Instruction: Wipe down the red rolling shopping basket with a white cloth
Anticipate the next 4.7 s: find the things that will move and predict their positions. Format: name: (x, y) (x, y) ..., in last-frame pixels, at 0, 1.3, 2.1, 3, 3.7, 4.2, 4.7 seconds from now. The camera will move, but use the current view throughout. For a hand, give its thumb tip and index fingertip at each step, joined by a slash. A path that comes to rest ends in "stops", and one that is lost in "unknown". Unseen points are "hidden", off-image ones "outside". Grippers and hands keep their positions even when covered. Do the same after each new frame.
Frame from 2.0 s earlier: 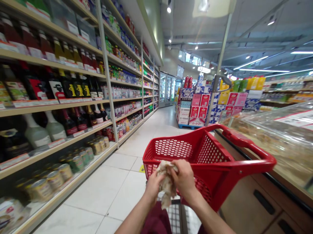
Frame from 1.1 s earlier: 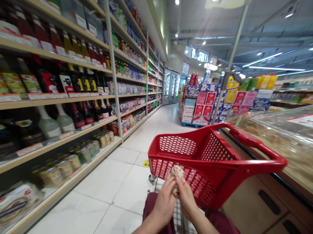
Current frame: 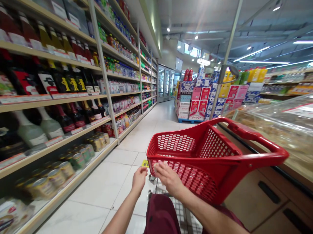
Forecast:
white cloth: (158, 165) (201, 166) (229, 173) (222, 149) (222, 147) (224, 151) (240, 146)
red rolling shopping basket: (202, 159) (191, 159) (189, 158) (186, 155) (187, 156) (188, 155) (190, 155)
left hand: (148, 173)/(149, 170) (180, 172)/(184, 158) (193, 172)/(197, 157) (192, 171)/(197, 155) (193, 173)/(196, 155) stops
right hand: (160, 178)/(154, 176) (204, 178)/(198, 171) (233, 187)/(226, 177) (237, 156)/(227, 150) (236, 156)/(224, 149) (233, 158)/(223, 149) (240, 156)/(229, 145)

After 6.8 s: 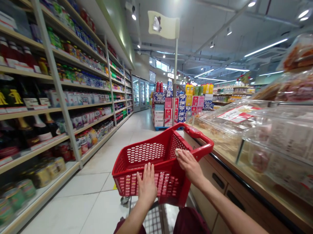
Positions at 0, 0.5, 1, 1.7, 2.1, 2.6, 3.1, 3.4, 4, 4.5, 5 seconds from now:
white cloth: (178, 153) (185, 150) (166, 154) (165, 153) (169, 151) (154, 163) (164, 168) (171, 170) (158, 167) (168, 164) (164, 165)
red rolling shopping basket: (157, 164) (160, 159) (162, 154) (160, 153) (161, 151) (160, 150) (161, 151) (162, 151) (161, 150) (156, 150) (154, 148)
left hand: (151, 184)/(153, 165) (148, 180)/(149, 164) (151, 179)/(152, 163) (142, 183)/(142, 166) (134, 184)/(136, 169) (146, 188)/(147, 170) (147, 182)/(150, 167) (145, 181)/(149, 169) (153, 179)/(157, 166) (147, 179)/(152, 166) (144, 179)/(149, 168)
right hand: (189, 159)/(181, 155) (183, 156)/(177, 150) (169, 157)/(164, 152) (168, 156)/(162, 150) (173, 156)/(166, 149) (160, 165)/(154, 160) (168, 176)/(160, 169) (171, 178)/(164, 166) (165, 174)/(160, 166) (166, 168)/(162, 161) (165, 170)/(160, 161)

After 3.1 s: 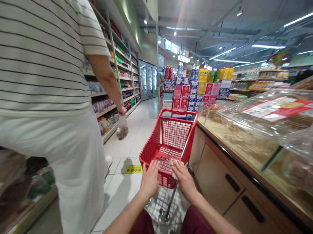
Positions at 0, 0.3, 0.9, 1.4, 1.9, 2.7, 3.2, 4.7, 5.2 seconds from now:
white cloth: (173, 166) (180, 168) (167, 164) (177, 161) (173, 163) (169, 180) (168, 171) (181, 178) (175, 162)
red rolling shopping basket: (170, 148) (171, 147) (170, 146) (164, 145) (162, 143) stops
left hand: (155, 178)/(158, 163) (154, 177)/(157, 164) (161, 175)/(165, 162) (155, 174)/(160, 161) (152, 175)/(157, 163) (153, 177)/(159, 164) (152, 174)/(158, 163) (162, 181)/(167, 165) (155, 177)/(158, 164)
right hand: (177, 174)/(169, 167) (181, 176)/(173, 164) (174, 171)/(168, 163) (174, 165)/(171, 158) (174, 167)/(169, 158) (170, 187)/(165, 180) (172, 183)/(167, 175) (187, 182)/(180, 173) (179, 168)/(172, 160)

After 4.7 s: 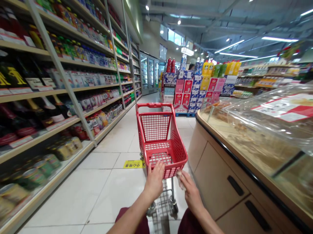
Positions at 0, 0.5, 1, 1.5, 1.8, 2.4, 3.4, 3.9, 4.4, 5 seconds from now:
white cloth: (180, 178) (174, 161) (181, 160) (166, 165) (184, 162) (172, 164) (177, 162) (176, 161) (189, 160) (163, 166)
left hand: (159, 180)/(165, 164) (152, 177)/(156, 163) (153, 177)/(157, 165) (157, 177)/(159, 165) (155, 178)/(161, 164) (155, 177)/(159, 164) (156, 179)/(160, 163) (157, 181)/(162, 165) (157, 182)/(160, 165) (153, 181)/(157, 164)
right hand: (186, 182)/(178, 173) (178, 168)/(170, 159) (181, 167)/(175, 159) (174, 173)/(169, 165) (185, 171)/(179, 161) (179, 173)/(172, 165) (182, 173)/(176, 162) (183, 171)/(177, 161) (186, 170)/(181, 159) (168, 178)/(163, 168)

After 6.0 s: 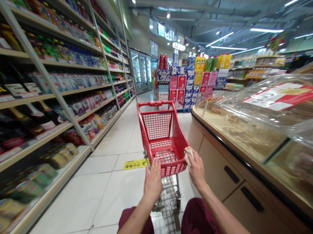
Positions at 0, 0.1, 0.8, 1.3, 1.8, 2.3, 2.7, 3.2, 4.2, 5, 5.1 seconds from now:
white cloth: (188, 154) (181, 158) (190, 153) (181, 157) (183, 155) (175, 169) (182, 158) (169, 161) (185, 156) (189, 157) (176, 162)
left hand: (157, 178)/(161, 162) (157, 179)/(160, 162) (157, 179)/(160, 163) (155, 178)/(159, 163) (159, 174)/(160, 159) (175, 163)/(181, 165) (157, 172)/(161, 158) (155, 175)/(159, 160) (157, 175)/(160, 160) (162, 179)/(164, 163) (162, 179)/(164, 163)
right hand: (185, 162)/(180, 154) (182, 165)/(178, 156) (187, 162)/(182, 155) (188, 162)/(182, 154) (192, 160)/(186, 153) (173, 175)/(174, 162) (181, 163)/(177, 155) (175, 166)/(170, 159) (180, 164)/(176, 156) (187, 165)/(183, 156) (182, 168)/(178, 160)

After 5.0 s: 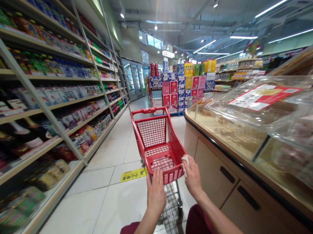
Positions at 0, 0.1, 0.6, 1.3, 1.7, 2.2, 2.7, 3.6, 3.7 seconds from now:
white cloth: (185, 162) (173, 168) (176, 163) (166, 169) (172, 167) (182, 161) (181, 169) (191, 162) (193, 160)
red rolling shopping basket: (157, 146) (157, 145) (157, 145) (157, 145) (157, 144) (156, 145) (157, 147) (152, 151) (152, 152)
left hand: (160, 188)/(161, 171) (160, 188)/(161, 170) (159, 188)/(161, 171) (159, 188)/(161, 171) (155, 183)/(157, 169) (166, 178)/(164, 170) (161, 171)/(162, 157) (160, 172)/(159, 156) (163, 173)/(162, 157)
right hand: (184, 170)/(179, 161) (180, 174)/(174, 166) (179, 172)/(174, 164) (172, 175)/(167, 168) (176, 176)/(170, 167) (185, 165)/(178, 159) (190, 176)/(180, 164) (194, 170)/(188, 158) (194, 167)/(189, 155)

